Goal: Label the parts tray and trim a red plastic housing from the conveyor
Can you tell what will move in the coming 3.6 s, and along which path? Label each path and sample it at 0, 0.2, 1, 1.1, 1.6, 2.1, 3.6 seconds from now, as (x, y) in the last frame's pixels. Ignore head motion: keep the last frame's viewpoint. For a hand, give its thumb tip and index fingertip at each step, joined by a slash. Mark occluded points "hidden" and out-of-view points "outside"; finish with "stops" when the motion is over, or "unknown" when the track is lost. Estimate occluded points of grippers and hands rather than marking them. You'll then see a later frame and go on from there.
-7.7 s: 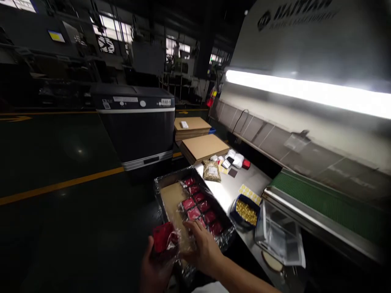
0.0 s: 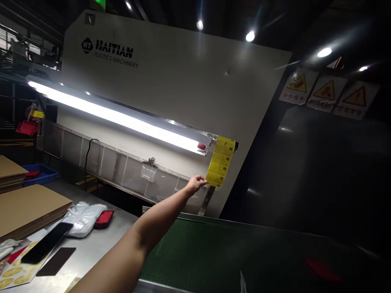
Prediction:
yellow QR label: (214, 179) (210, 189) (207, 189) (206, 190) (207, 190) (208, 191) (202, 207)
metal utility knife: hidden hidden (208, 184) (207, 185) (207, 184) (208, 185) (232, 212)
left hand: (207, 180)/(205, 180) (203, 181)/(202, 184) (200, 182)/(200, 184) (200, 182)/(200, 184) (201, 183)/(201, 185) (202, 184)/(201, 186) (196, 200)/(193, 202)

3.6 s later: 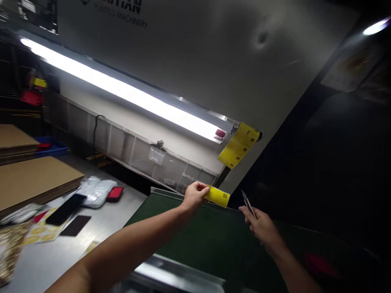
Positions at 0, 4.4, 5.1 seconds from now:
yellow QR label: (218, 196) outside outside
white paper slip: hidden outside (75, 200)
left hand: (212, 189)/(208, 190) outside outside
right hand: (244, 207)/(241, 212) outside (68, 196)/(76, 200)

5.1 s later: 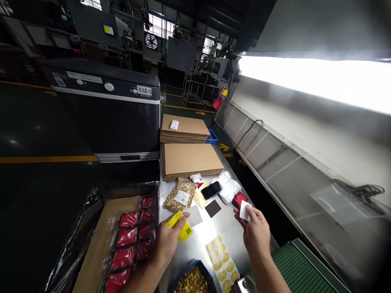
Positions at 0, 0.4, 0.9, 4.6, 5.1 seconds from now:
yellow QR label: (180, 227) (181, 226) (168, 225) hidden outside
white paper slip: (245, 211) (202, 210) hidden hidden hidden
small white printed label: hidden hidden hidden (293, 229) outside
left hand: (187, 217)/(188, 213) (187, 216)/(189, 217) (173, 212)/(175, 212) unknown
right hand: (244, 205)/(243, 210) (201, 206)/(206, 212) unknown

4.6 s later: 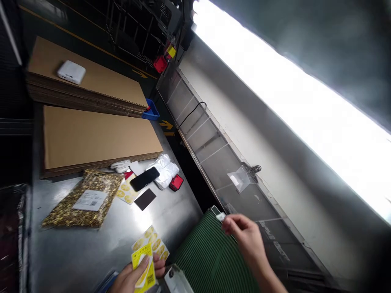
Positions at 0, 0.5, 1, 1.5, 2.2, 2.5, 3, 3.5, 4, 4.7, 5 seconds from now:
small white printed label: (221, 217) hidden hidden hidden hidden hidden hidden hidden outside outside outside
clear plastic tray liner: (13, 240) (13, 240) (13, 240) (13, 240) (13, 240) (13, 240) (13, 240) (13, 240) outside outside outside

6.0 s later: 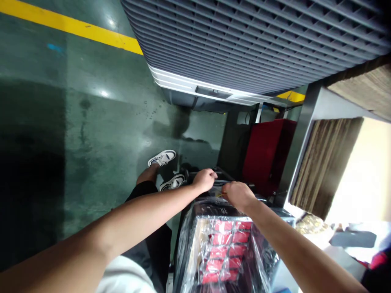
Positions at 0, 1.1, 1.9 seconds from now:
left hand: (217, 176)/(216, 179) (206, 201)/(205, 199) (211, 183)/(208, 182)

